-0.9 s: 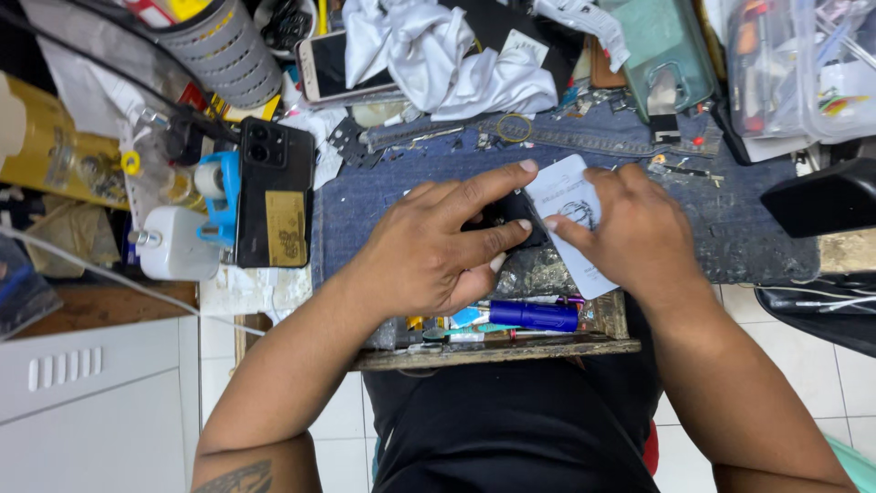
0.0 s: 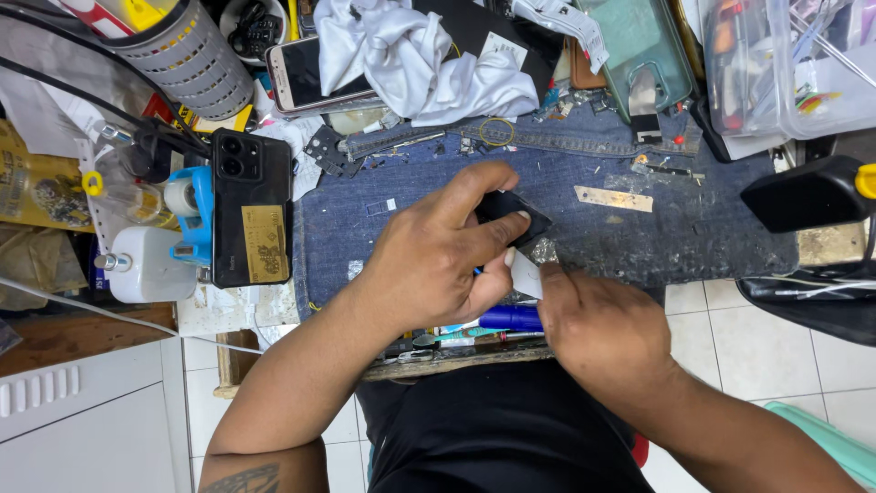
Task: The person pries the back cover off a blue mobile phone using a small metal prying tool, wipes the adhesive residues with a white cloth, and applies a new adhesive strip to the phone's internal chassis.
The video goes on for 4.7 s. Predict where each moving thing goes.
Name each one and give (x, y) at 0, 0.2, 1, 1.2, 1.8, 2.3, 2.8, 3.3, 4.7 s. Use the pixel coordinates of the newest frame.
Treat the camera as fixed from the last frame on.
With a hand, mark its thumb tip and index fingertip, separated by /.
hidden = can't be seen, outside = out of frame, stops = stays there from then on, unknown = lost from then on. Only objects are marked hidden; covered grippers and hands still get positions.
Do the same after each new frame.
blue mobile phone: (504, 223) (504, 222) (502, 225) (499, 221) (498, 217) (498, 215) (496, 215) (488, 217) (469, 261)
white plastic prying card: (530, 277) (526, 271) (518, 270) (523, 270) (519, 258) (521, 254) (519, 255) (517, 250) (616, 219)
left hand: (502, 258)/(521, 222) (499, 259)/(519, 221) (490, 265)/(519, 223) (488, 266)/(517, 222) (488, 261)/(517, 216) (490, 259)/(516, 209) (491, 262)/(514, 208) (486, 269)/(505, 211) (481, 333)/(451, 295)
right hand: (549, 293)/(551, 268) (549, 292)/(551, 272) (540, 284)/(547, 280) (545, 285)/(552, 285) (548, 278)/(549, 266) (549, 281)/(551, 274) (550, 278)/(554, 271) (547, 274)/(551, 264) (511, 276)/(522, 231)

